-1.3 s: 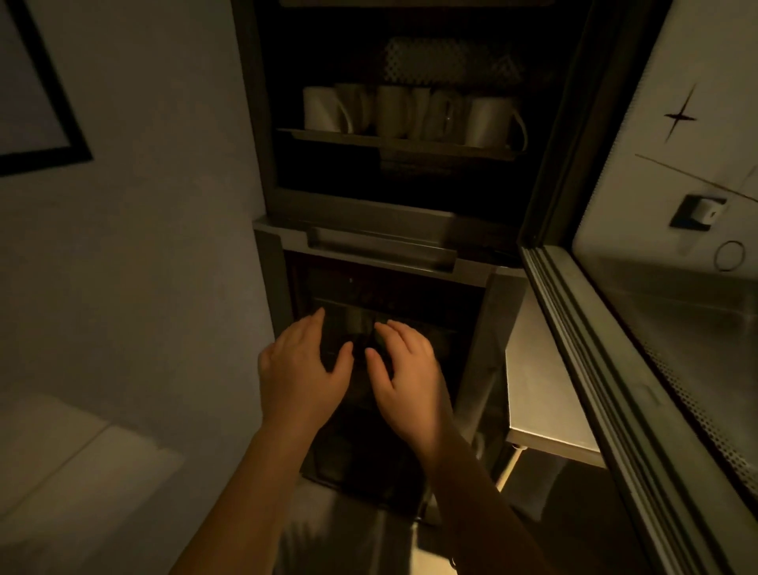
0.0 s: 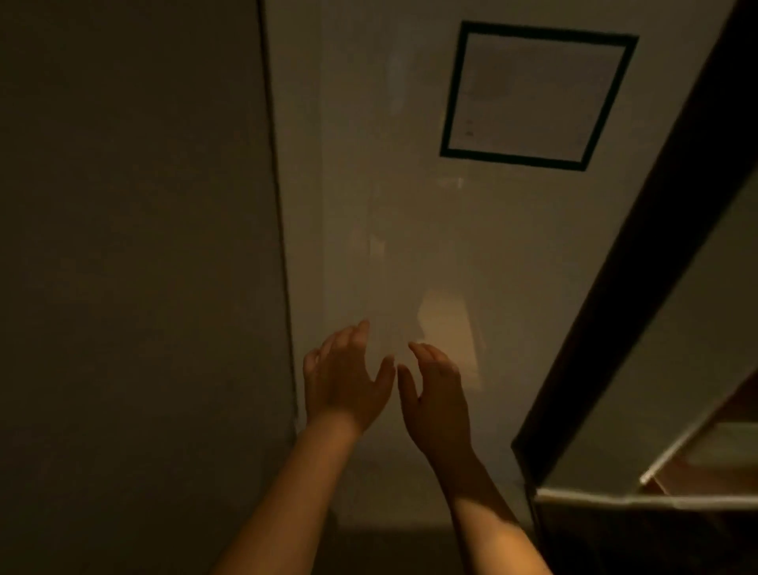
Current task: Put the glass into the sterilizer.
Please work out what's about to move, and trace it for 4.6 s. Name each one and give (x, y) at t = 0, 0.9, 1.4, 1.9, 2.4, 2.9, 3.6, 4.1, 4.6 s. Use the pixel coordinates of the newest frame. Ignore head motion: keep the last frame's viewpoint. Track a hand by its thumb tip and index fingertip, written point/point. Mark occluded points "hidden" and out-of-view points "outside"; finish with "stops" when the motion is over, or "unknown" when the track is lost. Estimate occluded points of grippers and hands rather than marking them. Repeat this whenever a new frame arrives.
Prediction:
glass sterilizer door with red trim: (699, 344) (699, 344) outside outside (704, 180) outside outside outside outside
left hand: (389, 353)/(367, 321) outside/(437, 479) (748, 524)/(658, 393) (627, 387)/(557, 317) (549, 282)/(528, 236) (579, 248)/(565, 206) (636, 237)/(632, 206) (685, 242)/(685, 212) (697, 247)/(698, 215)
right hand: (401, 365)/(410, 344) outside/(564, 523) (674, 492)/(753, 407) (611, 422)/(639, 351) (549, 318)/(581, 267) (572, 284)/(598, 238) (628, 276)/(664, 238) (663, 281)/(706, 248) (674, 280)/(719, 254)

